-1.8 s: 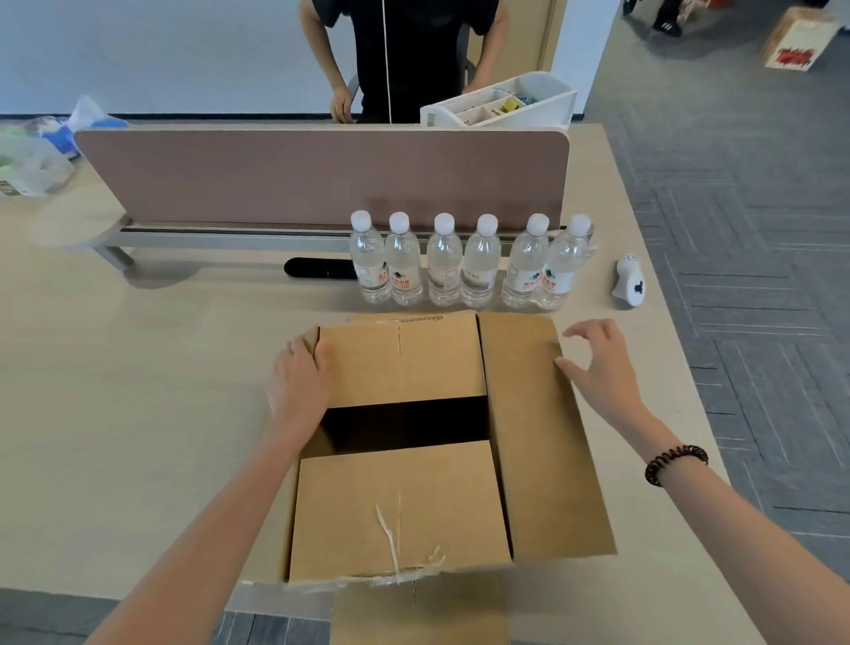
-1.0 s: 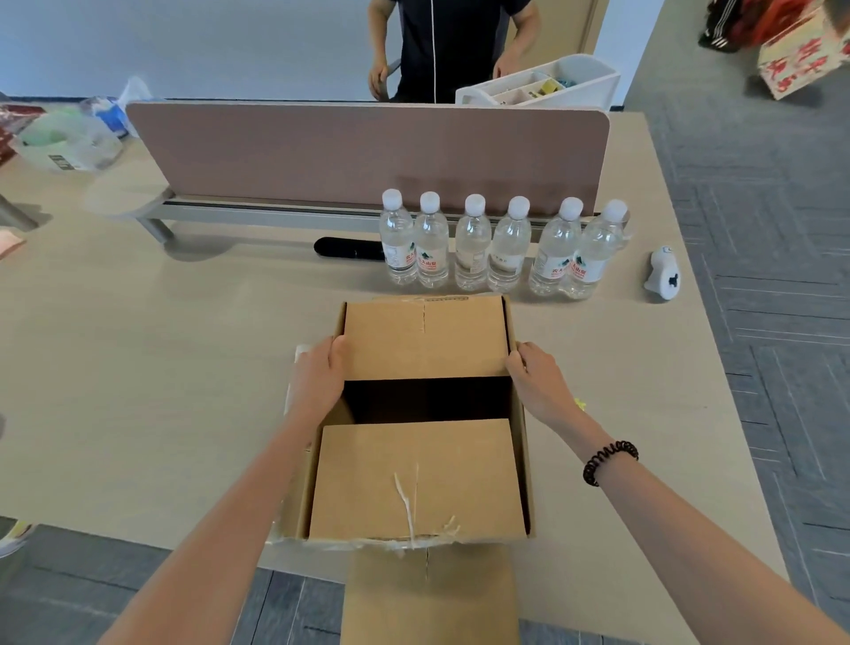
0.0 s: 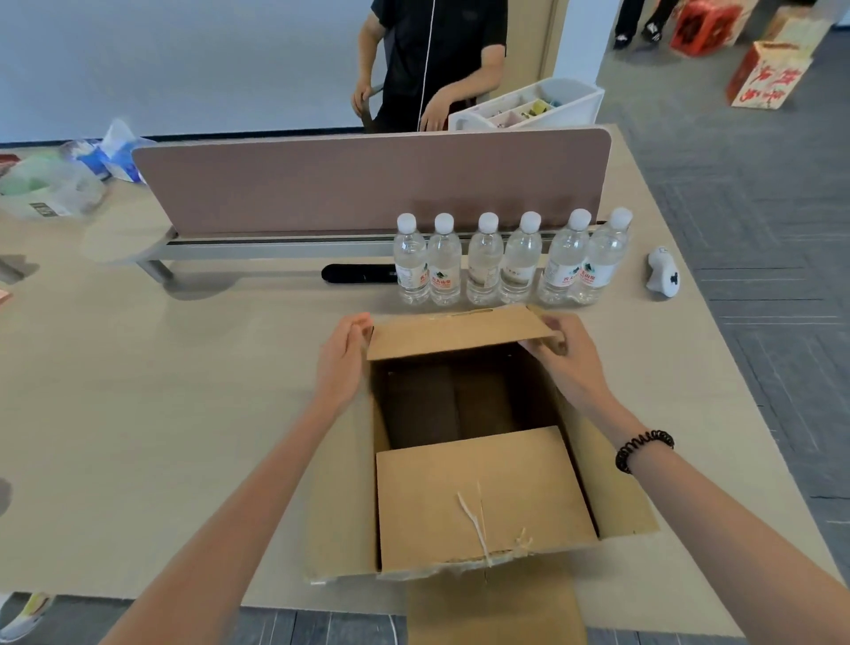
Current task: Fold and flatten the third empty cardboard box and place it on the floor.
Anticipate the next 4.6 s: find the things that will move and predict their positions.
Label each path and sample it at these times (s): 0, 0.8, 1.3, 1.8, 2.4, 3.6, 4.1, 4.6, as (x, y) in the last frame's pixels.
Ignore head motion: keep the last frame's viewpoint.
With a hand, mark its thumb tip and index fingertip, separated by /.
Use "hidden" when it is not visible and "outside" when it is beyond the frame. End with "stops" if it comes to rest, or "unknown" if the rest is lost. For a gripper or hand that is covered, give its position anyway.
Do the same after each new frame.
brown PICO cardboard box: (471, 452) (472, 444) (474, 461) (476, 445) (475, 441) (480, 490) (477, 506) (476, 485)
left hand: (353, 329)/(368, 324) (381, 314)/(365, 293) (420, 337)/(409, 325) (424, 310)/(409, 319) (423, 308)/(409, 316) (408, 434)/(422, 451) (432, 587)/(433, 524) (453, 556)/(447, 516)
right hand: (521, 336)/(531, 318) (514, 296)/(535, 280) (485, 335)/(491, 318) (478, 306)/(484, 310) (478, 313)/(487, 310) (512, 454)/(512, 461) (516, 587)/(506, 529) (510, 568)/(500, 520)

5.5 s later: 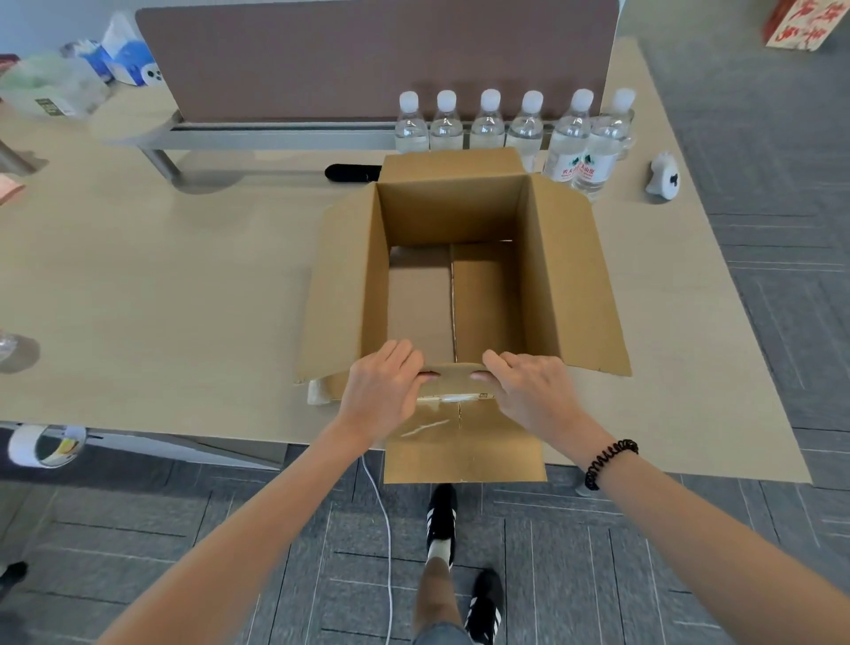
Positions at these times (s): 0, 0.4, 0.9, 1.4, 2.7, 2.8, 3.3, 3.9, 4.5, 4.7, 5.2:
brown PICO cardboard box: (461, 309) (460, 315) (460, 313) (460, 307) (486, 328) (493, 333) (528, 346) (564, 413) (556, 464) (551, 469) (487, 481)
left hand: (432, 368)/(411, 372) (434, 379)/(415, 368) (403, 309)/(402, 304) (382, 288)/(347, 266) (401, 385)/(396, 329) (411, 407)/(406, 341) (400, 377)/(416, 352) (456, 167)/(481, 140) (513, 197)/(506, 216) (486, 203)/(486, 231) (477, 251)/(472, 269)
right hand: (479, 373)/(498, 372) (470, 380)/(489, 362) (541, 269)/(544, 275) (535, 259)/(571, 262) (601, 256)/(594, 271) (605, 258)/(597, 267) (645, 280)/(624, 267) (666, 322)/(636, 308) (631, 367)/(596, 347) (619, 379)/(596, 352) (599, 209)/(565, 219)

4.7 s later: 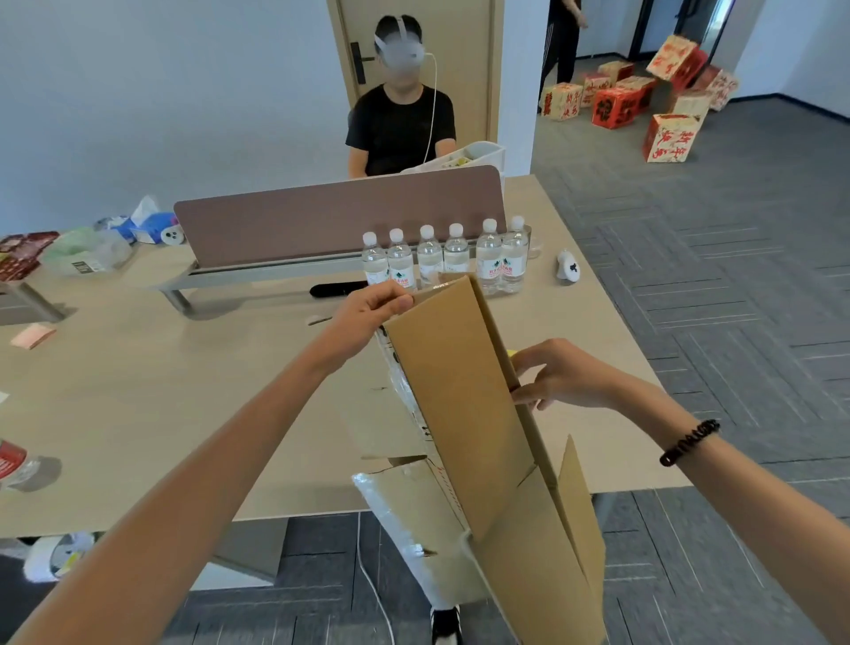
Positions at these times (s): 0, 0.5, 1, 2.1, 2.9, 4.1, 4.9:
brown PICO cardboard box: (478, 465) (437, 483) (437, 488) (410, 400) (407, 394) (410, 411) (409, 422)
left hand: (410, 299)/(413, 315) (411, 328)/(409, 339) (417, 328)/(416, 342) (398, 286)/(392, 299) (393, 305)/(394, 305) (389, 336)/(386, 319) (382, 373)/(387, 358)
right hand: (513, 398)/(498, 383) (459, 296)/(454, 303) (490, 337)/(486, 340) (449, 279)/(438, 287) (435, 298)/(432, 295) (412, 338)/(419, 312) (425, 370)/(426, 361)

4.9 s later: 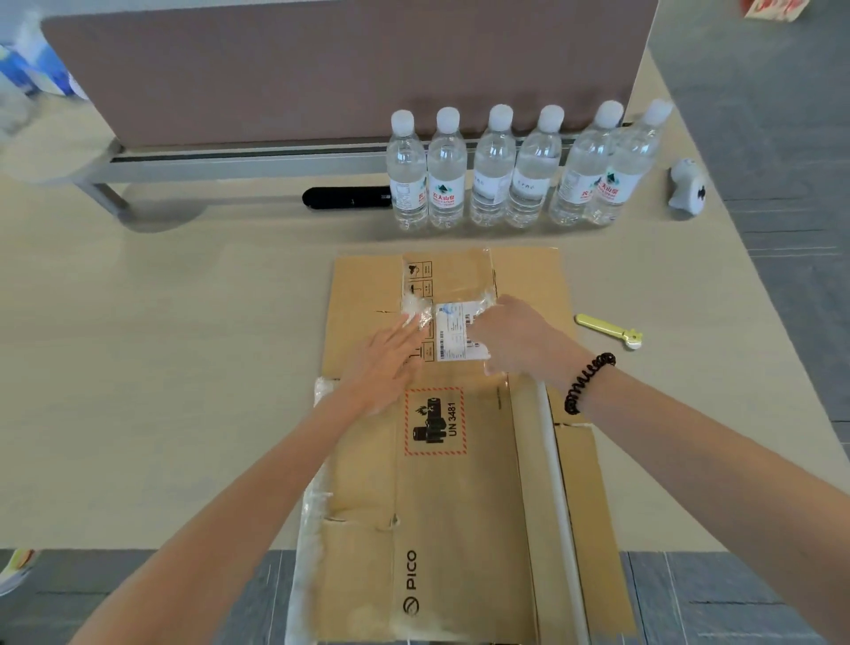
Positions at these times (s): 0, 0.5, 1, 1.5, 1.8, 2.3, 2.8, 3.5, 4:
brown PICO cardboard box: (458, 432) (459, 433) (459, 430) (458, 430) (458, 435) (459, 435) (454, 439) (448, 450) (455, 453)
left hand: (420, 356)/(424, 326) (409, 414)/(402, 371) (407, 417)/(403, 377) (411, 410)/(407, 370) (361, 388)/(358, 358) (344, 384)/(316, 377) (336, 370)/(307, 394) (347, 378)/(350, 388) (342, 374)/(338, 356)
right hand: (485, 358)/(486, 342) (496, 404)/(506, 358) (495, 409)/(509, 365) (494, 405)/(505, 363) (509, 402)/(536, 362) (555, 410)/(580, 409) (542, 406)/(582, 417) (555, 385)/(571, 402) (576, 387)/(584, 396)

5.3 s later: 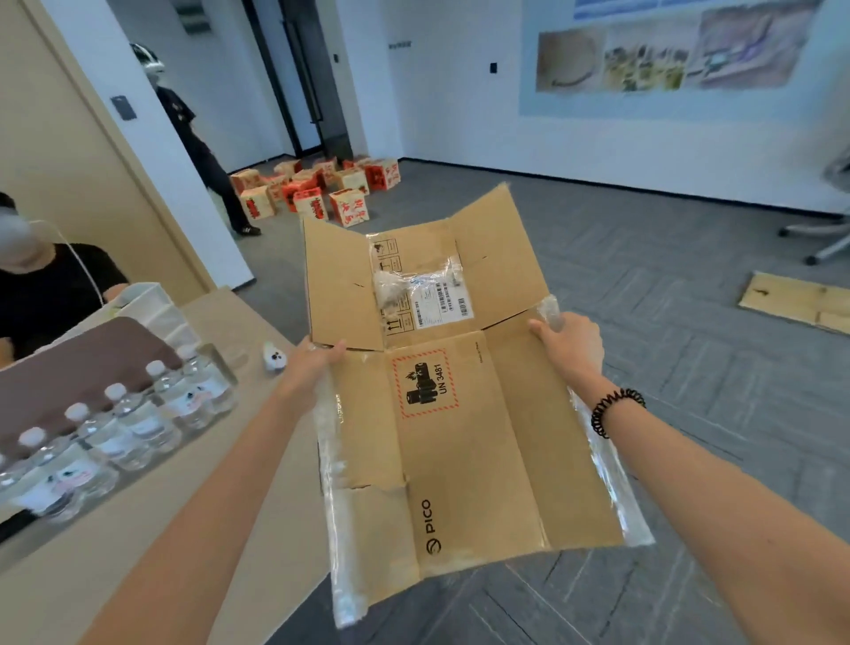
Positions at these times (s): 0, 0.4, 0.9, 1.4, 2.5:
brown PICO cardboard box: (452, 399) (585, 289) (683, 216) (816, 187) outside
left hand: (348, 346)/(341, 337) (503, 235)/(494, 234) (618, 166)/(610, 170) (754, 148)/(744, 152) outside/(849, 133)
right hand: (532, 320)/(552, 340) (683, 227)/(700, 247) (797, 166)/(807, 180) outside outside

